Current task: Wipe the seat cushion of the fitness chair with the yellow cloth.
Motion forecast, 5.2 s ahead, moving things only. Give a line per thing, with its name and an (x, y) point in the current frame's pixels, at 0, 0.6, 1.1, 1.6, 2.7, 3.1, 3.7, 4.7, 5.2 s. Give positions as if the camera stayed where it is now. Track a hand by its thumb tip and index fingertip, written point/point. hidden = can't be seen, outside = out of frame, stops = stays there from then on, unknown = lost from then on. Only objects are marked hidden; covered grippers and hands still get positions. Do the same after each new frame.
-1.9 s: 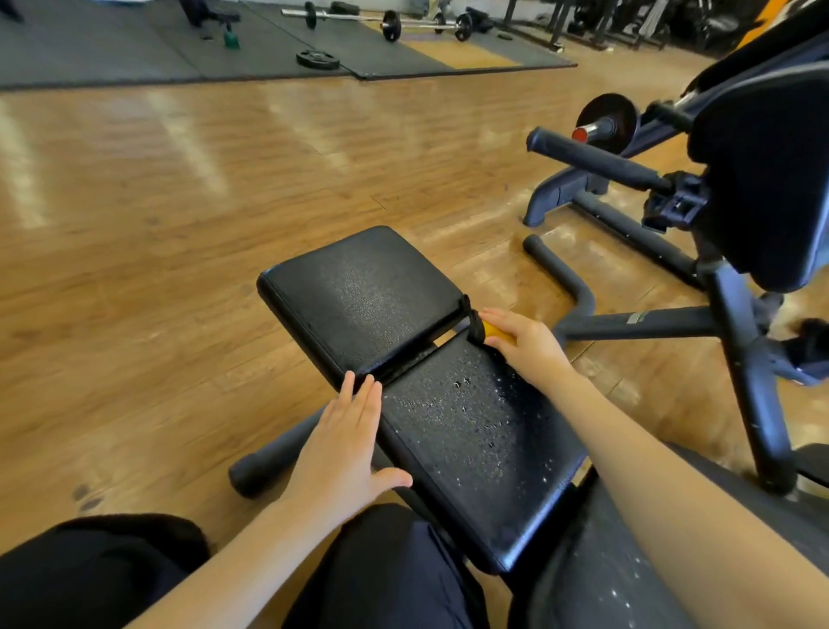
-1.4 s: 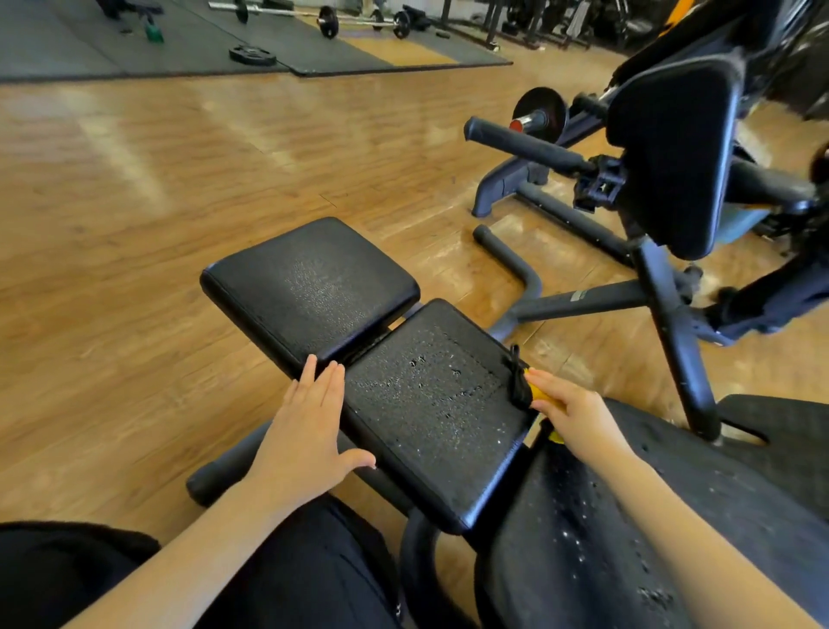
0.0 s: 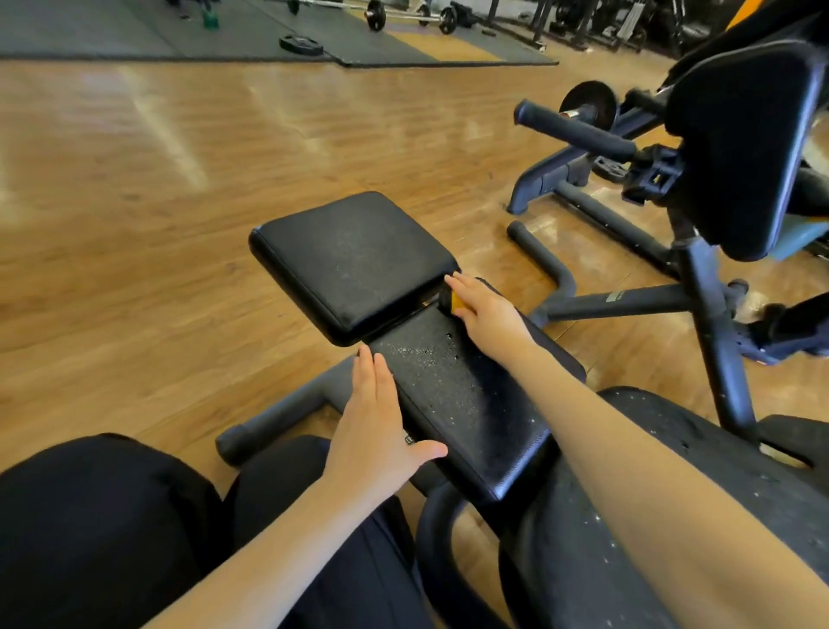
yellow cloth with black trim: (457, 301) (531, 393) (442, 310) (536, 420) (499, 428) (405, 332) (460, 428) (481, 461) (543, 359)
left hand: (448, 438)/(375, 342) (441, 442)/(370, 337) (438, 438)/(371, 334) (430, 430)/(369, 332) (428, 431)/(361, 327) (429, 429)/(359, 327) (423, 425)/(364, 325) (420, 439)/(361, 334) (419, 440)/(363, 335)
right hand: (457, 307)/(446, 274) (534, 400)/(517, 365) (444, 316)/(432, 286) (538, 428)/(519, 389) (500, 435)/(474, 398) (407, 337)/(386, 308) (459, 433)/(435, 394) (483, 464)/(456, 427) (543, 363)/(538, 330)

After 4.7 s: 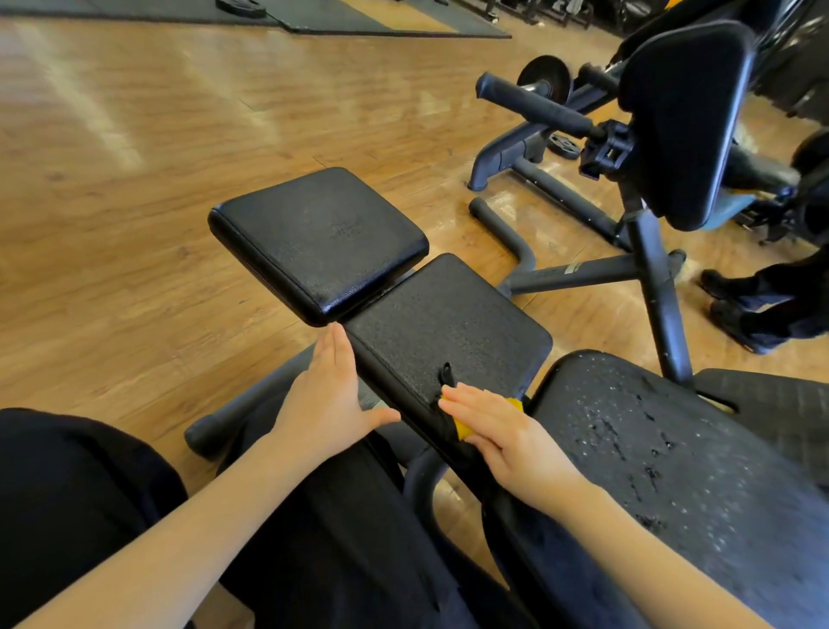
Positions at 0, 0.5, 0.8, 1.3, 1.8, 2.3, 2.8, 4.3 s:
yellow cloth with black trim: (464, 427) (514, 328) (450, 407) (464, 372) (491, 304) (419, 376) (466, 283) (377, 330)
left hand: (404, 411)/(339, 313) (403, 413)/(341, 314) (405, 413)/(339, 313) (403, 414)/(341, 315) (399, 414)/(340, 317) (398, 413)/(339, 316) (391, 410)/(337, 315) (385, 406)/(336, 315)
right hand: (466, 429)/(439, 397) (515, 332)/(509, 302) (452, 419)/(430, 378) (468, 377)/(446, 349) (495, 307)/(493, 281) (424, 386)/(398, 351) (471, 288)/(460, 261) (385, 334)/(361, 305)

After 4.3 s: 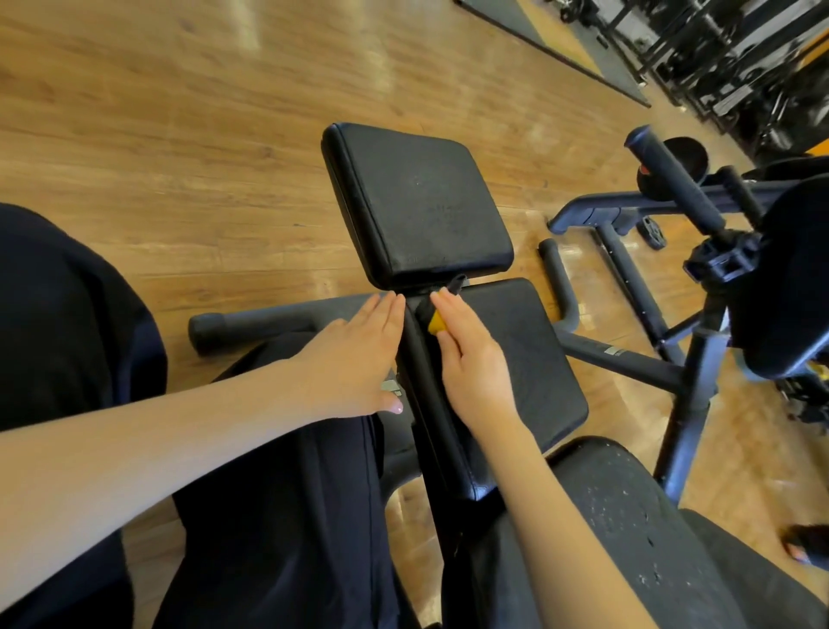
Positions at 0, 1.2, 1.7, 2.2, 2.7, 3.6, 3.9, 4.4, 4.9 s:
yellow cloth with black trim: (437, 322) (528, 282) (572, 371) (542, 301) (581, 391) (513, 441) (495, 446) (450, 427) (423, 366)
left hand: (408, 399)/(405, 287) (445, 398)/(407, 283) (445, 397)/(408, 284) (447, 397)/(412, 281) (446, 397)/(409, 286) (449, 403)/(413, 286) (436, 394)/(412, 284) (418, 359)/(427, 261) (381, 361)/(399, 243)
right hand: (442, 329)/(433, 289) (529, 284)/(524, 266) (570, 358)/(560, 358) (539, 292)/(532, 300) (589, 372)/(574, 387) (493, 438)/(543, 438) (485, 454)/(534, 430) (430, 451)/(473, 393) (410, 392)/(445, 333)

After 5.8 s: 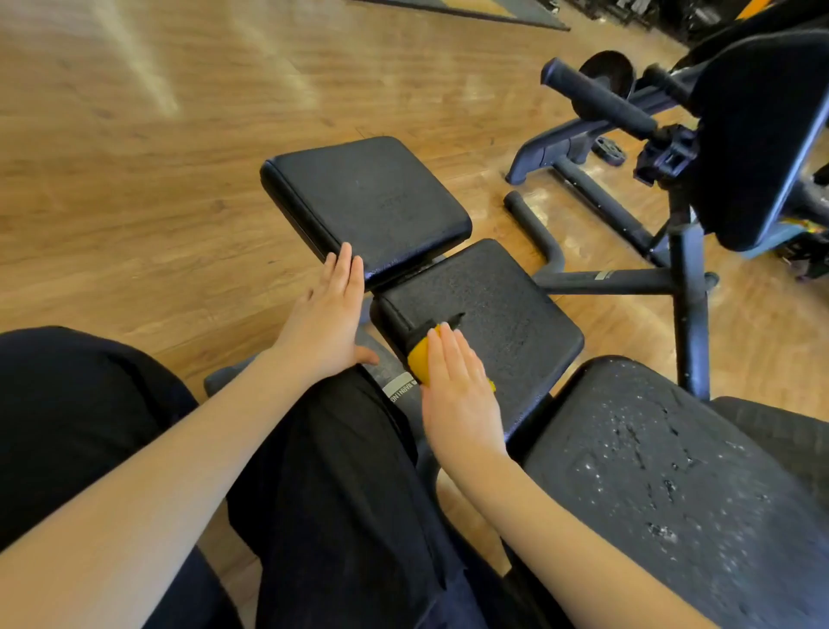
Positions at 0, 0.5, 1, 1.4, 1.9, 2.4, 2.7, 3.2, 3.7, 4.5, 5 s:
yellow cloth with black trim: (421, 359) (459, 396) (389, 307) (428, 287) (427, 271) (475, 241) (405, 280) (456, 253) (462, 253) (473, 362) (472, 378)
left hand: (382, 355)/(358, 249) (388, 354)/(359, 248) (391, 351)/(354, 246) (401, 350)/(356, 242) (395, 352)/(357, 243) (415, 346)/(362, 246) (415, 345)/(362, 244) (416, 347)/(361, 245) (418, 346)/(362, 247) (424, 376)/(386, 273) (435, 391)/(388, 276)
right hand: (425, 396)/(435, 334) (456, 439)/(463, 371) (379, 318)/(379, 260) (414, 293)/(406, 255) (408, 272)/(410, 261) (468, 242)/(462, 238) (394, 278)/(387, 268) (439, 250)/(439, 251) (459, 256)/(451, 247) (476, 374)/(461, 334) (474, 388)/(471, 341)

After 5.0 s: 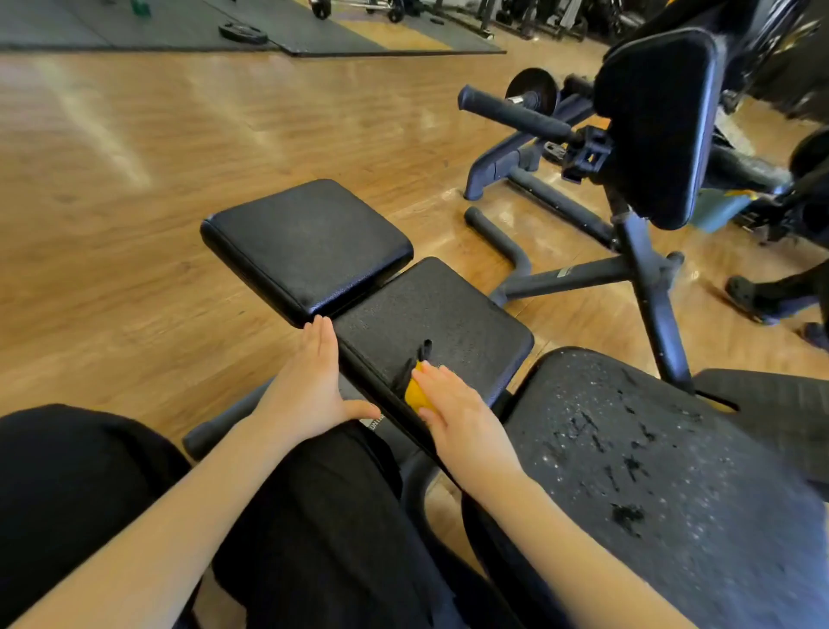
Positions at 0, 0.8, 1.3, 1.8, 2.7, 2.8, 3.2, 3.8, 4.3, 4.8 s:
yellow cloth with black trim: (418, 392) (503, 319) (480, 391) (541, 372) (525, 386) (513, 416) (487, 490) (494, 531) (606, 372) (537, 445)
left hand: (386, 410)/(326, 308) (431, 419)/(397, 339) (434, 413)/(408, 336) (478, 458)/(447, 381) (472, 467)/(446, 391) (458, 461)/(433, 403) (464, 452)/(443, 391) (472, 482)/(448, 390) (477, 502)/(452, 395) (476, 493)/(457, 396)
right hand: (422, 401)/(412, 356) (503, 321)/(508, 302) (489, 392)/(467, 359) (539, 373)/(528, 348) (538, 385)/(523, 364) (522, 419)/(502, 397) (494, 502)/(465, 480) (506, 533)/(473, 505) (609, 374)/(597, 350) (546, 452)/(528, 412)

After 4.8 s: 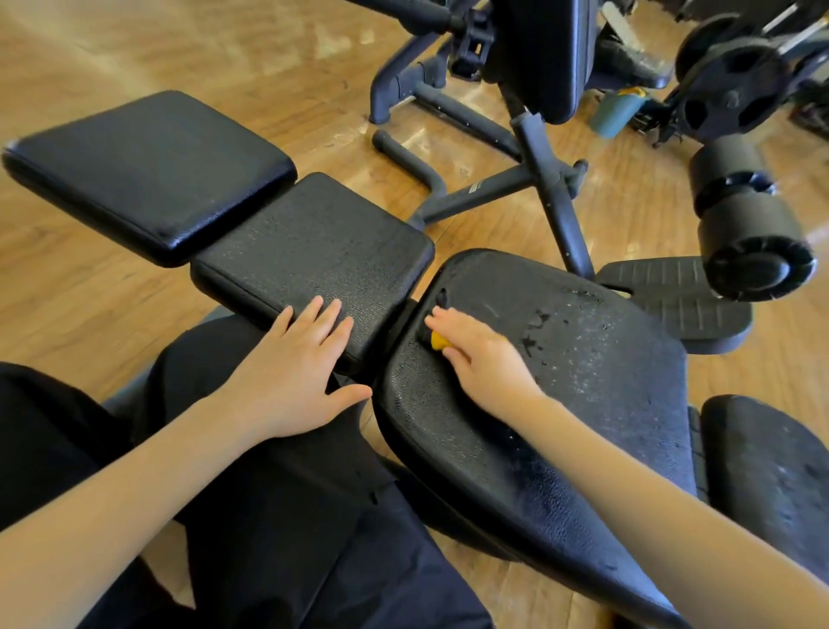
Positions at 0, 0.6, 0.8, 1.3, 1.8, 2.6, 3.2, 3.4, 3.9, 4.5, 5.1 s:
yellow cloth with black trim: (439, 340) (434, 312) (444, 275) (406, 423) (479, 317) (467, 354) (429, 331) (428, 332) (444, 428) (481, 475) (560, 305)
left hand: (371, 388)/(354, 308) (366, 382)/(352, 307) (366, 380)/(354, 308) (372, 372)/(358, 303) (378, 373)/(357, 306) (377, 373)/(358, 308) (391, 393)/(362, 307) (390, 401)/(366, 304) (425, 478)/(396, 365) (447, 465)/(417, 365) (461, 471)/(448, 364)
right hand: (448, 344)/(428, 312) (443, 316)/(419, 296) (452, 274)/(435, 256) (426, 435)/(384, 407) (487, 325)/(467, 298) (470, 361)/(454, 326) (439, 335)/(416, 310) (437, 334)/(414, 308) (450, 431)/(423, 391) (491, 474)/(452, 438) (566, 310)/(548, 287)

